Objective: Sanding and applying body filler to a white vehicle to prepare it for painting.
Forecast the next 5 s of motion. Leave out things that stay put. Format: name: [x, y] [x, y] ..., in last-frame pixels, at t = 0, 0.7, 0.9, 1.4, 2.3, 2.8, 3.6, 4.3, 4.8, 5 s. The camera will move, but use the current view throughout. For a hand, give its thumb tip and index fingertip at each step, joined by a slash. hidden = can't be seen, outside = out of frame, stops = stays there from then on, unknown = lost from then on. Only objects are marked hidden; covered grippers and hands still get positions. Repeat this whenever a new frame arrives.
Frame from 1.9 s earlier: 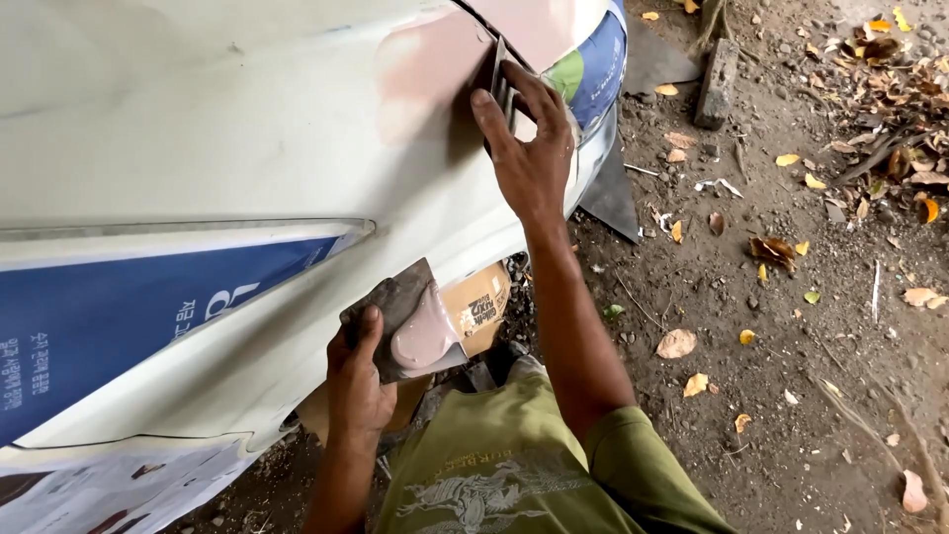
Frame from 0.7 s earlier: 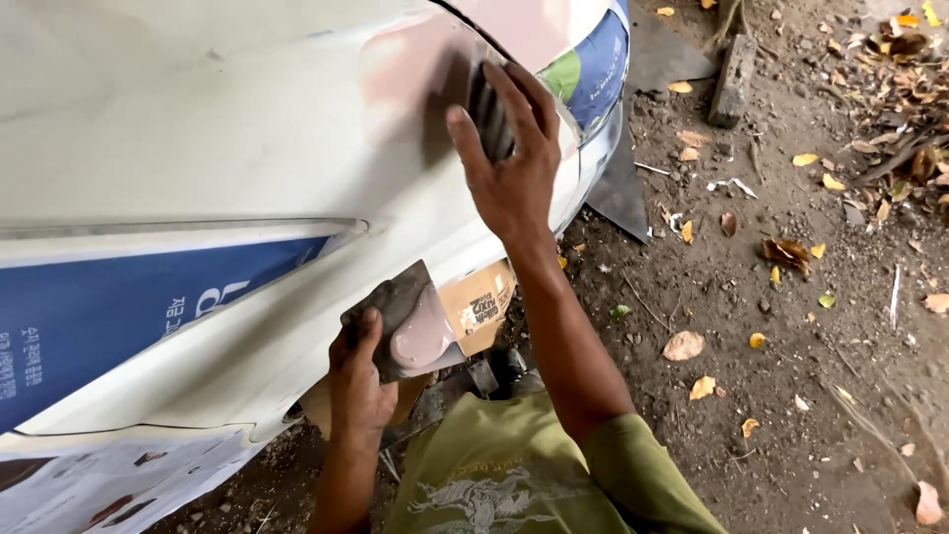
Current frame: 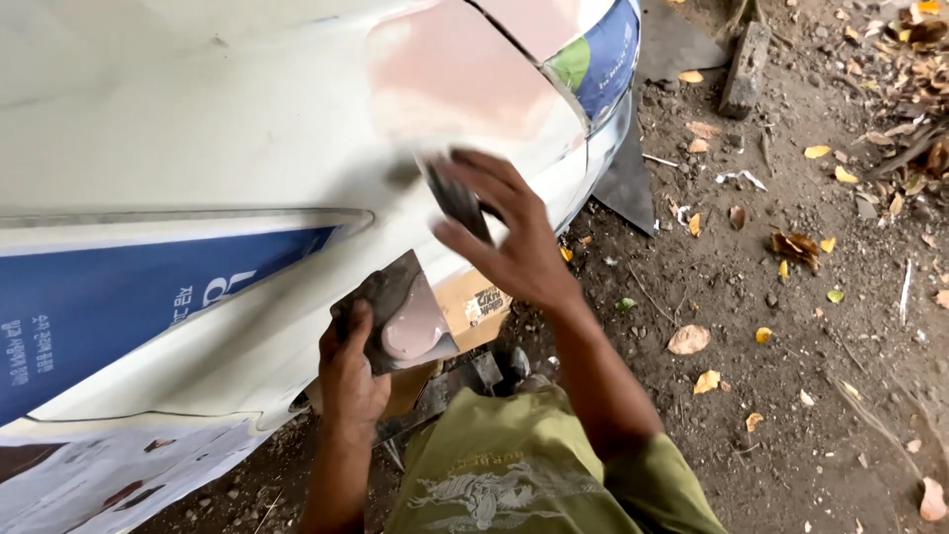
metal putty blade with blob of pink filler: [399, 314] [521, 316] [532, 311] [514, 347] [395, 353] [378, 357] [375, 360] [365, 337] [344, 324] [352, 329]
metal spreader with black grip: [455, 199] [565, 329] [574, 353] [588, 357] [502, 176] [480, 99] [473, 136] [440, 168] [440, 335] [467, 168]
left hand: [364, 309]/[374, 297] [521, 323]/[518, 293] [531, 317]/[521, 283] [483, 340]/[501, 330] [371, 334]/[380, 328] [353, 339]/[363, 345] [353, 344]/[362, 344] [334, 327]/[347, 324] [305, 315]/[322, 295] [312, 320]/[324, 305]
right hand: [443, 223]/[456, 160] [564, 379]/[540, 337] [581, 395]/[556, 361] [593, 414]/[578, 385] [467, 199]/[490, 149] [447, 117]/[481, 69] [438, 157]/[477, 105] [413, 190]/[450, 138] [426, 368]/[414, 313] [422, 203]/[447, 149]

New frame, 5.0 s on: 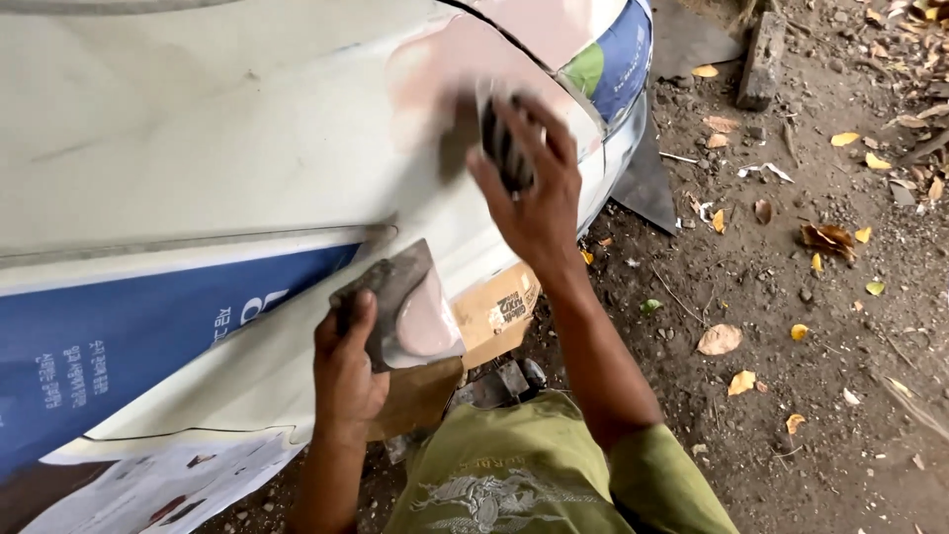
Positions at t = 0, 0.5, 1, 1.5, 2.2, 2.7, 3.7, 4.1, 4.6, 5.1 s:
metal putty blade with blob of pink filler: [400, 309] [406, 314] [411, 311] [411, 312] [440, 318] [439, 341] [454, 334] [473, 316] [530, 336] [630, 306]
metal spreader with black grip: [506, 138] [500, 58] [494, 148] [500, 108] [540, 293] [444, 129] [522, 279] [529, 346] [596, 345] [694, 278]
left hand: [362, 301]/[371, 287] [371, 308]/[375, 302] [378, 305]/[382, 291] [378, 306]/[380, 300] [405, 318]/[410, 303] [407, 343]/[409, 335] [427, 335]/[433, 305] [468, 327]/[459, 293] [511, 327]/[524, 312] [598, 297]/[601, 295]
right hand: [464, 177]/[485, 120] [465, 82]/[502, 30] [460, 165]/[485, 108] [480, 126]/[508, 79] [553, 346]/[521, 294] [433, 201]/[436, 117] [522, 331]/[492, 293] [540, 391]/[504, 353] [604, 411]/[587, 384] [707, 316]/[679, 293]

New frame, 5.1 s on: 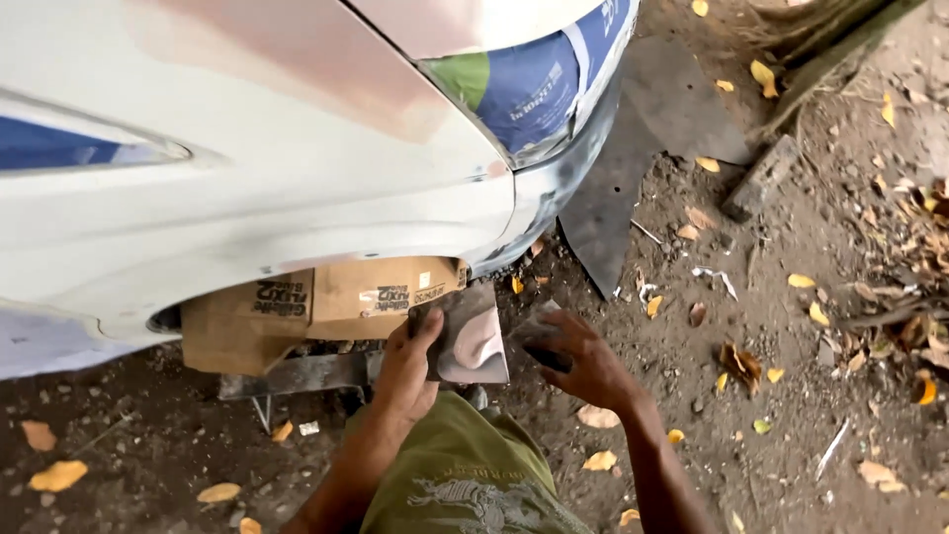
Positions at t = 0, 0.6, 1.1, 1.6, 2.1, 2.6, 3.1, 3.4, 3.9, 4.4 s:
metal putty blade with blob of pink filler: [463, 335] [517, 312] [549, 234] [641, 99] [671, 100] [699, 150] [679, 186] [621, 203] [524, 210] [455, 268]
metal spreader with black grip: [543, 337] [628, 303] [686, 204] outside outside outside outside [635, 7] [616, 40] outside
left hand: [432, 312]/[443, 313] [495, 291]/[499, 291] [524, 211]/[539, 210] [612, 92]/[608, 94] [652, 105]/[637, 105] [686, 163]/[684, 159] [668, 205]/[677, 207] [606, 224]/[620, 223] [499, 219]/[494, 208] [423, 267]/[434, 255]
right hand: [537, 378]/[521, 345] [627, 327]/[619, 294] [673, 238]/[672, 198] outside outside outside outside outside [674, 36]/[605, 21] [551, 15]/outside

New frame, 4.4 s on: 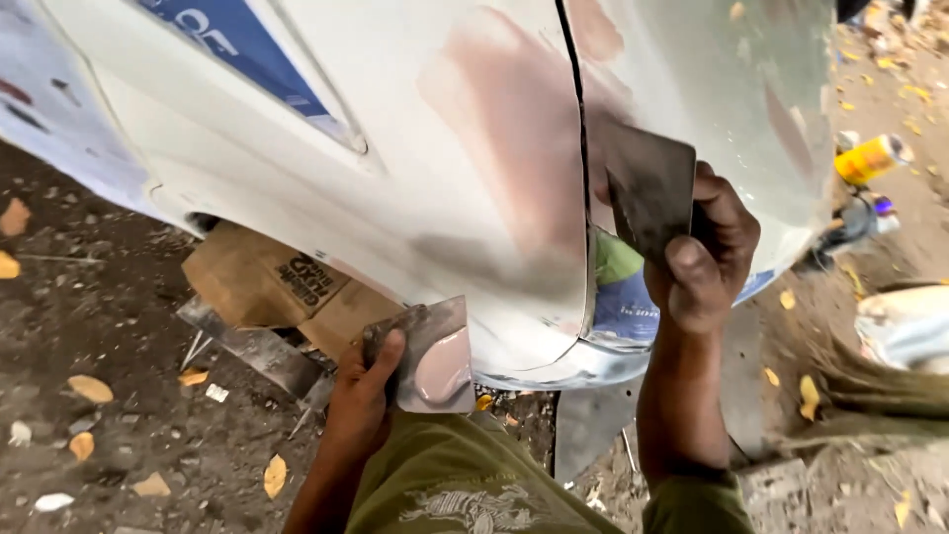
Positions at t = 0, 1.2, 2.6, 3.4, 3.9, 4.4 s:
metal putty blade with blob of pink filler: [424, 356] [400, 360] [539, 383] [723, 420] [789, 355] [847, 253]
metal spreader with black grip: [649, 193] [634, 218] [653, 432] [781, 481] [827, 400] [909, 254]
left hand: [397, 334]/[416, 327] [372, 335]/[393, 331] [525, 368]/[548, 354] [716, 411]/[711, 394] [783, 330]/[776, 335] [845, 232]/[827, 245]
right hand: [688, 248]/[667, 188] [650, 254]/[651, 208] [664, 474]/[671, 433] [764, 525]/[776, 504] [806, 423]/[813, 396] [891, 268]/[906, 248]

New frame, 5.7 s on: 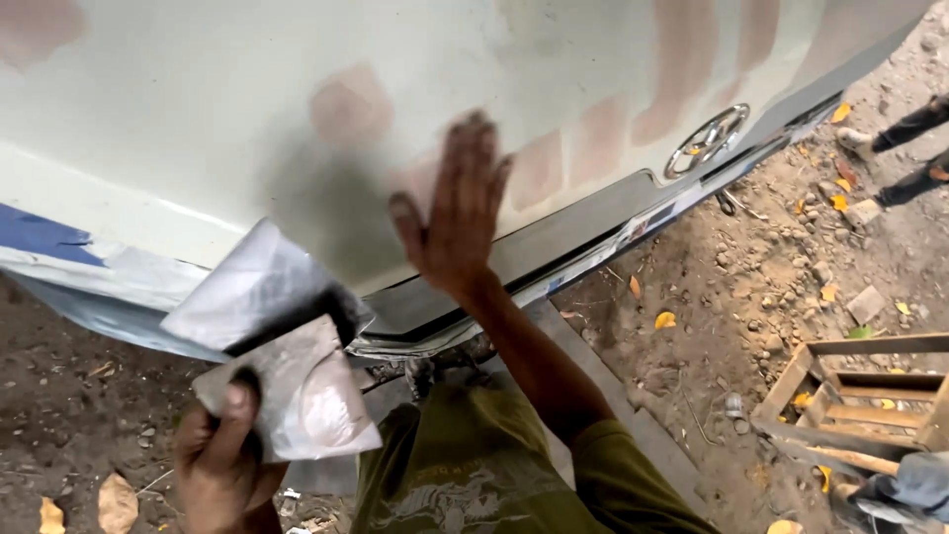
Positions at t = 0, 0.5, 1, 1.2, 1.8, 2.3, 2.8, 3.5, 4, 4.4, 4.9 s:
metal putty blade with blob of pink filler: [291, 393] [219, 501] outside outside outside outside [396, 457] [476, 343] [425, 310] [336, 339] [352, 343]
metal spreader with black grip: [267, 294] [139, 431] outside outside outside outside [318, 395] [581, 252] [503, 317] [487, 192] [464, 159]
left hand: [240, 389]/[263, 361] [151, 533]/[171, 501] outside outside outside outside [348, 472]/[370, 449] [447, 307]/[453, 302] [395, 262]/[420, 275] [307, 304]/[326, 324] [318, 312]/[333, 319]
right hand: [412, 192]/[480, 124] [363, 292]/[323, 211] [265, 433]/[131, 438] [329, 399]/[214, 391] [187, 464]/[29, 419] [411, 363]/[323, 355] [492, 297]/[463, 241] [571, 296]/[554, 250] [518, 364]/[488, 335] [503, 214]/[471, 185] [478, 194]/[437, 150]

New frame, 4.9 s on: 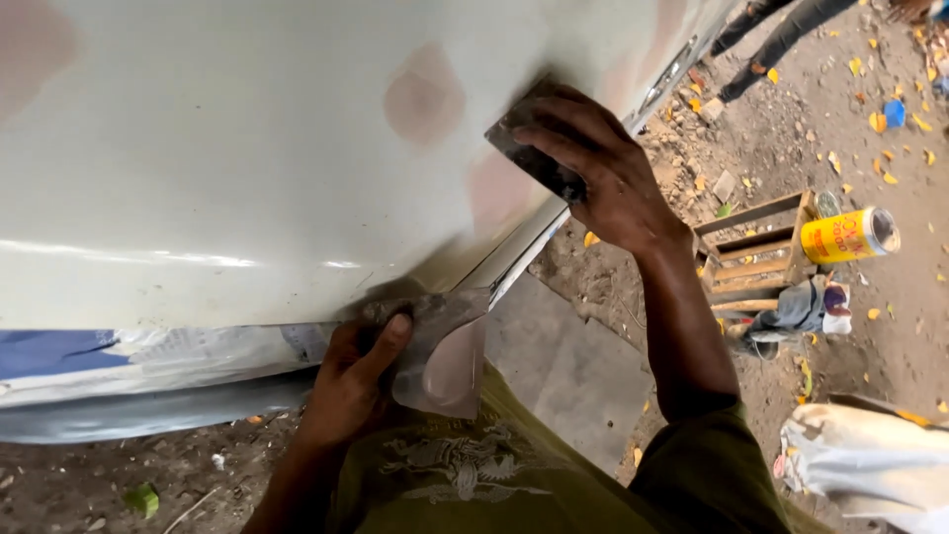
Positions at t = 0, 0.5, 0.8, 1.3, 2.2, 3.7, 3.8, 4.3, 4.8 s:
metal putty blade with blob of pink filler: [432, 350] [423, 359] [424, 363] [420, 365] [413, 365] [388, 372] [389, 376] [383, 368] [437, 295]
metal spreader with black grip: [540, 141] [550, 225] [520, 160] [520, 230] [538, 172] [467, 132] [444, 119] [496, 184] [544, 296]
left hand: [396, 328]/[396, 331] [385, 339]/[393, 329] [389, 332]/[395, 354] [387, 335]/[394, 352] [378, 336]/[385, 347] [348, 351]/[358, 381] [352, 353]/[354, 393] [353, 346]/[367, 363] [396, 277]/[423, 271]
right hand: [549, 174]/[519, 136] [555, 242]/[532, 216] [535, 178]/[498, 149] [513, 251]/[495, 229] [541, 186]/[512, 166] [521, 148]/[440, 120] [509, 139]/[417, 103] [543, 215]/[463, 183] [524, 336]/[520, 315]

